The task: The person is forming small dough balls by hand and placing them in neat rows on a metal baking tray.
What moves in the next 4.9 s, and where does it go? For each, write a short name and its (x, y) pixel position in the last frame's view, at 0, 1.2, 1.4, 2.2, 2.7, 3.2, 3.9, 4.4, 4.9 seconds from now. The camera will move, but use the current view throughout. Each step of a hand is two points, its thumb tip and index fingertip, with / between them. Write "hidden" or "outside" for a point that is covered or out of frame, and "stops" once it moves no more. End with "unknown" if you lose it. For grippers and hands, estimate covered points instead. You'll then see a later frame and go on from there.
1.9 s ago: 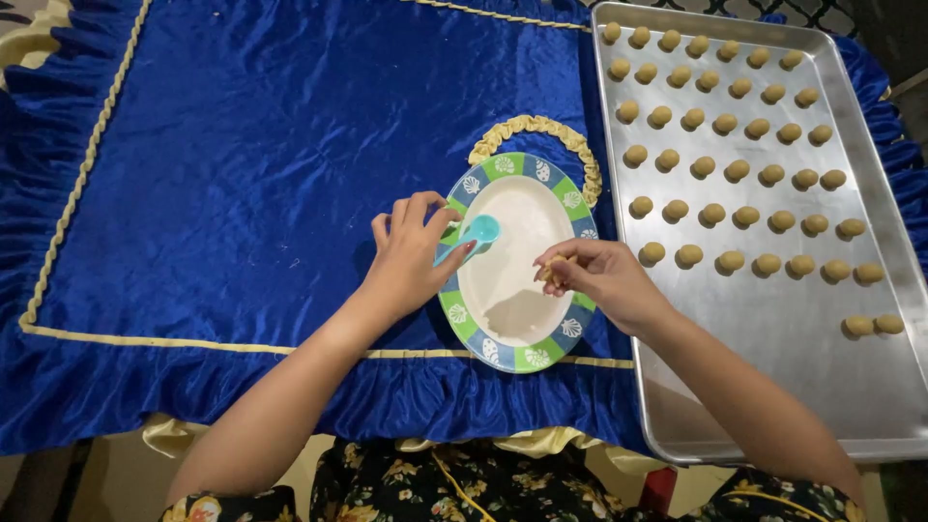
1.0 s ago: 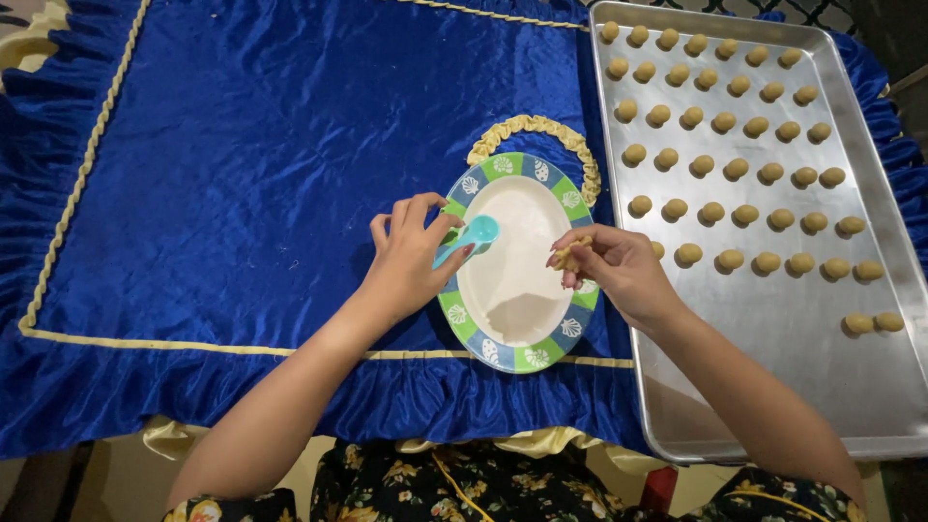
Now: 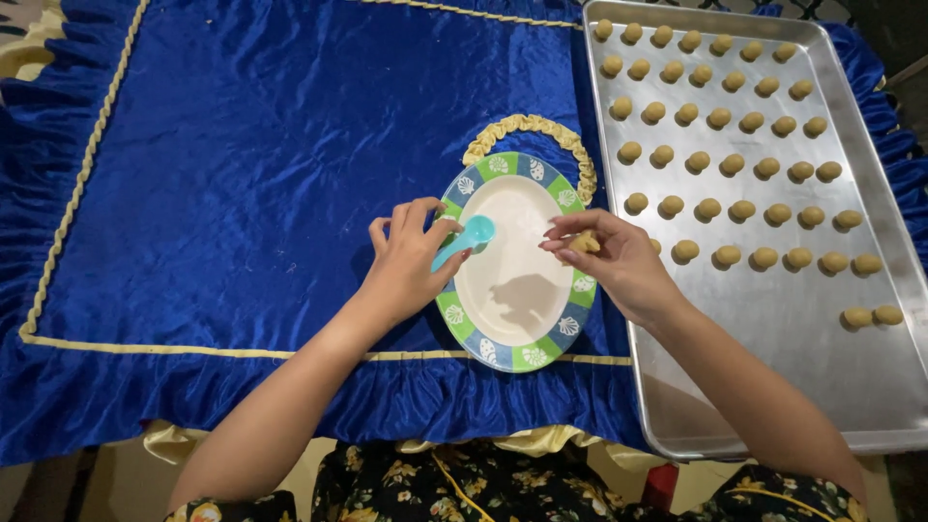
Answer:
turquoise measuring spoon: (458, 245) (437, 264) stops
left hand: (461, 254)/(453, 236) (504, 131)/(530, 123) (539, 188)/(571, 156) (492, 158)/(552, 111) (465, 148)/(535, 106) (490, 232)/(529, 143) (495, 181)/(535, 135) (489, 158)/(567, 135) (579, 169)/(690, 121)
right hand: (559, 254)/(554, 217) (545, 243)/(554, 140) (524, 242)/(524, 121) (483, 343)/(463, 208) (479, 337)/(462, 204) (486, 302)/(464, 180) (486, 305)/(454, 187) (487, 309)/(451, 189) (490, 314)/(448, 197)

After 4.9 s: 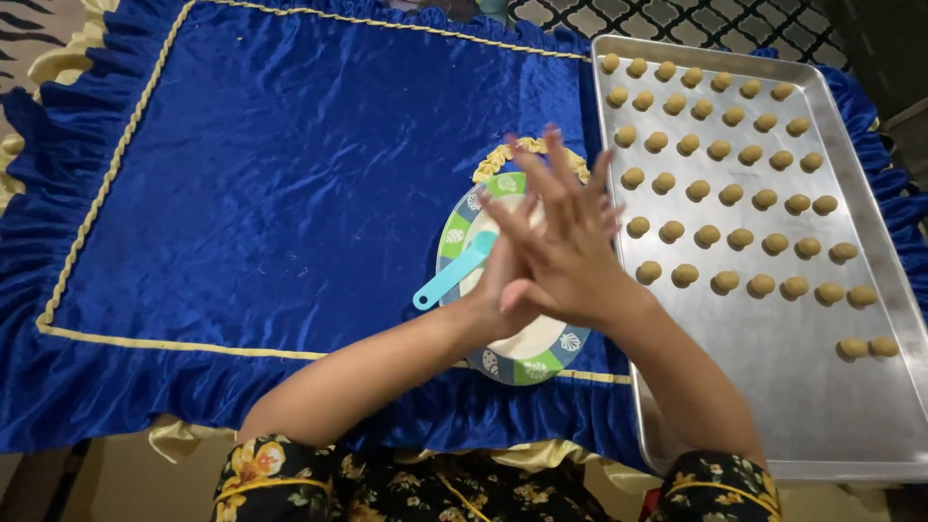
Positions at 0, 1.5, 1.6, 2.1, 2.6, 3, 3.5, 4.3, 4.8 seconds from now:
small dough ball: hidden (574, 221) (575, 220) (577, 237) (582, 245) (579, 253) (575, 259) hidden hidden
left hand: (595, 186)/(701, 146) (568, 208)/(602, 165) (575, 220)/(608, 181) (581, 252)/(604, 203) (582, 244)/(615, 203) (579, 252)/(614, 207) (577, 259)/(615, 217) (575, 254)/(603, 213) (575, 254)/(603, 213)
right hand: (506, 319)/(470, 207) (557, 225)/(567, 199) (563, 221)/(573, 201) (562, 235)/(570, 224) (554, 238)/(583, 221) (558, 248)/(576, 230) (549, 255)/(573, 243) (548, 252)/(564, 247) (551, 250)/(564, 246)

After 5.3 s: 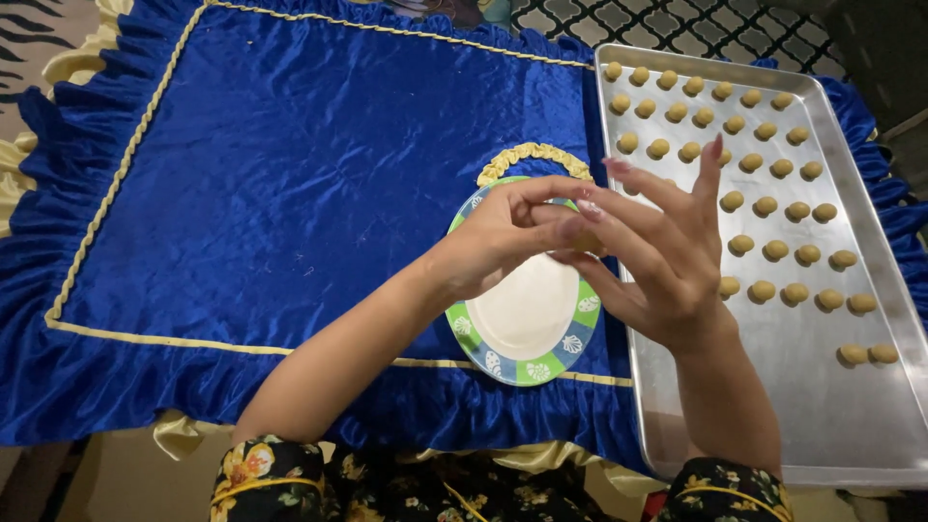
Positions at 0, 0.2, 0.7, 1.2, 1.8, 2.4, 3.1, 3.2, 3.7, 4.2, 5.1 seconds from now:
small dough ball: (584, 236) (591, 231) (874, 225) (852, 342) (807, 342) stops
oval plate with green and blue rim: (522, 283) (522, 283) (522, 283) (522, 283) (522, 283) (522, 283) (472, 277) (434, 273) (216, 253) (186, 253) (200, 249)
turquoise measuring spoon: (440, 296) (440, 296) (440, 296) (440, 296) (440, 296) (440, 296) (394, 269) (351, 268) (131, 267) (97, 267) (143, 255)
left hand: (575, 226)/(604, 194) (579, 217)/(610, 188) (583, 198)/(607, 192) (609, 252)/(626, 247) (618, 271)/(636, 262) (447, 252)/(423, 243) (400, 266)/(388, 262) (359, 270)/(352, 264) (134, 275)/(123, 270) (104, 270)/(85, 255) (606, 212)/(583, 235)
right hand: (553, 244)/(582, 222) (573, 221)/(595, 213) (827, 239)/(876, 201) (844, 348)/(855, 330) (803, 347)/(805, 340) (665, 333)/(660, 270) (551, 291)/(551, 223) (513, 281)/(510, 211) (297, 240)/(293, 183) (281, 251)/(277, 189) (883, 272)/(908, 271)

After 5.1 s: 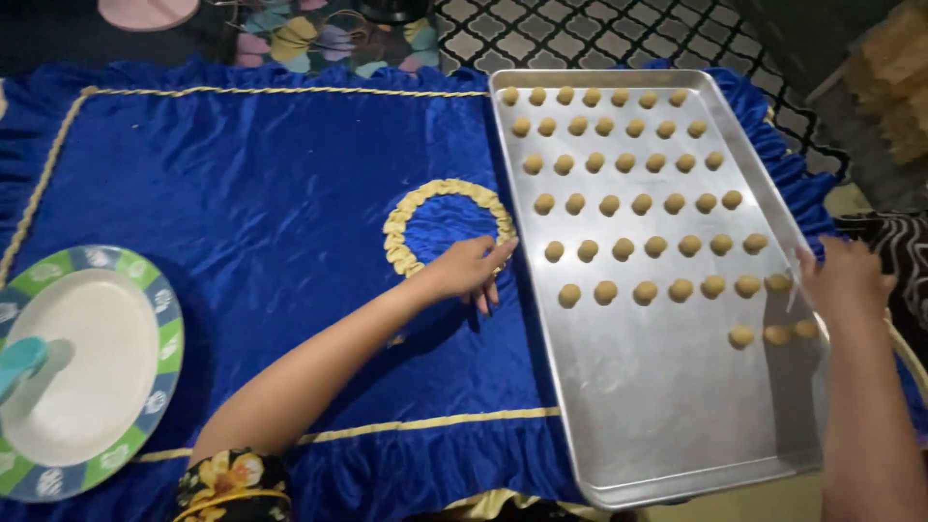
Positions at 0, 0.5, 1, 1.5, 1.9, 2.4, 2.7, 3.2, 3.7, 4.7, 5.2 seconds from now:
small dough ball: (741, 336) (741, 336) (741, 336) (741, 336) (741, 336) (741, 336) (741, 336) (521, 342) (456, 115) stops
metal baking tray: (660, 261) (666, 261) (571, 264) (475, 254) (463, 251) (442, 264) (442, 264) (442, 264) (442, 264) (513, 262) (486, 230)
left hand: (514, 243)/(500, 267) (534, 246)/(529, 254) (428, 222)/(415, 235) (325, 216)/(309, 237) (318, 217)/(305, 236) (352, 236)/(343, 220) (487, 357)/(490, 325) (521, 367)/(520, 332) (295, 276)/(255, 281) (425, 193)/(410, 174) (405, 452)/(403, 458)
right hand: (799, 249)/(822, 243) (801, 262)/(814, 264) (718, 287)/(732, 297) (630, 262)/(644, 270) (614, 263)/(626, 272) (595, 304)/(588, 279) (571, 369)/(556, 334) (566, 361)/(561, 329) (638, 227)/(597, 212) (651, 351)/(639, 355) (456, 344)/(456, 342)

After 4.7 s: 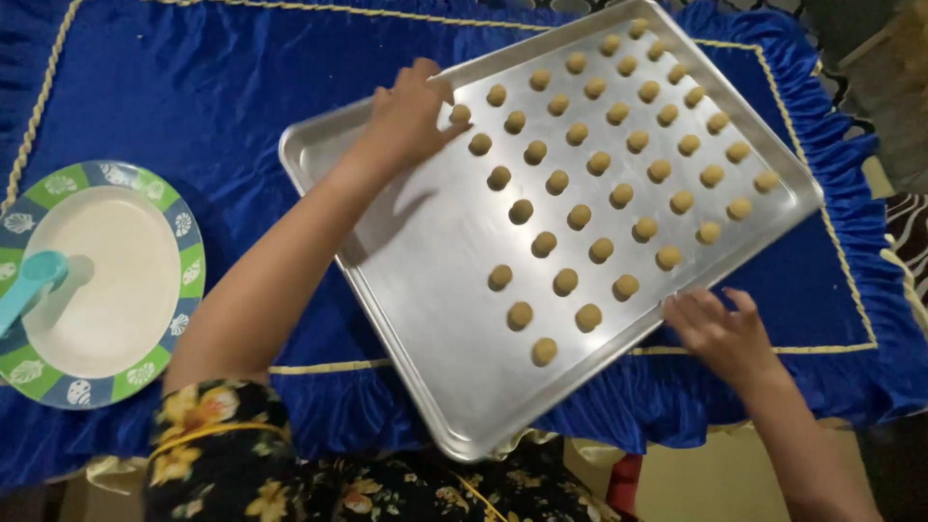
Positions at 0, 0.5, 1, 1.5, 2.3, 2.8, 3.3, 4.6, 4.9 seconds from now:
metal baking tray: (558, 203) (533, 168) (522, 183) (544, 170) (562, 180) stops
left hand: (466, 126)/(450, 104) (447, 382)/(442, 388) (406, 243)/(403, 263) (426, 230)/(415, 232) (419, 157)/(395, 171) (420, 4)/outside outside (424, 32)/(441, 40) (417, 18)/(432, 21)
right hand: (682, 304)/(669, 307) (487, 286)/(487, 284) (491, 144)/(469, 127) (714, 153)/(714, 167) (723, 240)/(735, 249) (518, 31)/(504, 33) (458, 22)/(436, 30) (462, 34)/(457, 52) (463, 26)/(458, 46)

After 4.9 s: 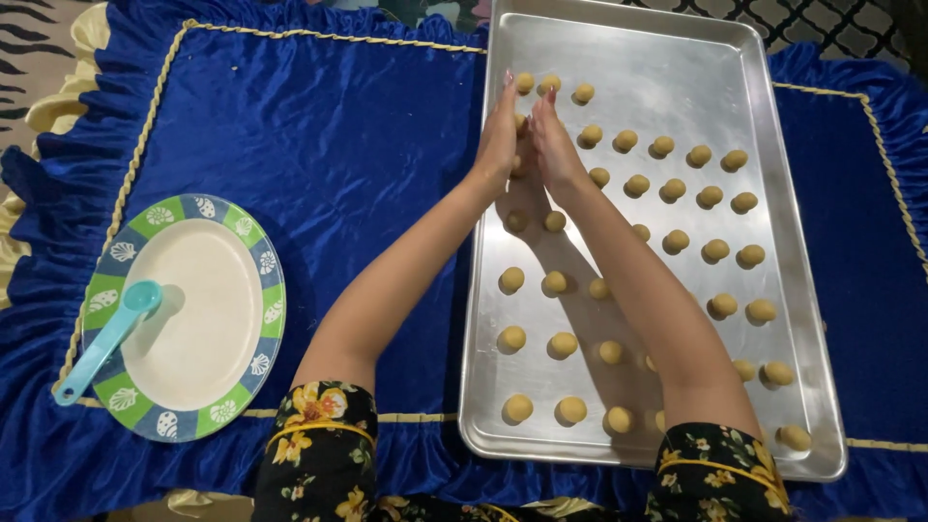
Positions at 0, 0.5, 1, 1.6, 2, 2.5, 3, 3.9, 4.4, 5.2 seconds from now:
left hand: (509, 78)/(517, 73) (513, 43)/(527, 40) (514, 66)/(516, 50) (502, 136)/(503, 106) (514, 157)/(518, 133) (512, 143)/(538, 147) (505, 94)/(513, 88) (501, 105)/(502, 89) (519, 165)/(529, 167) (508, 211)/(508, 199)
right hand: (558, 90)/(540, 96) (544, 58)/(505, 70) (558, 73)/(554, 67) (605, 154)/(577, 144) (573, 169)/(556, 154) (545, 161)/(514, 154) (576, 70)/(553, 73) (565, 87)/(553, 87) (561, 164)/(548, 157) (584, 202)/(560, 185)

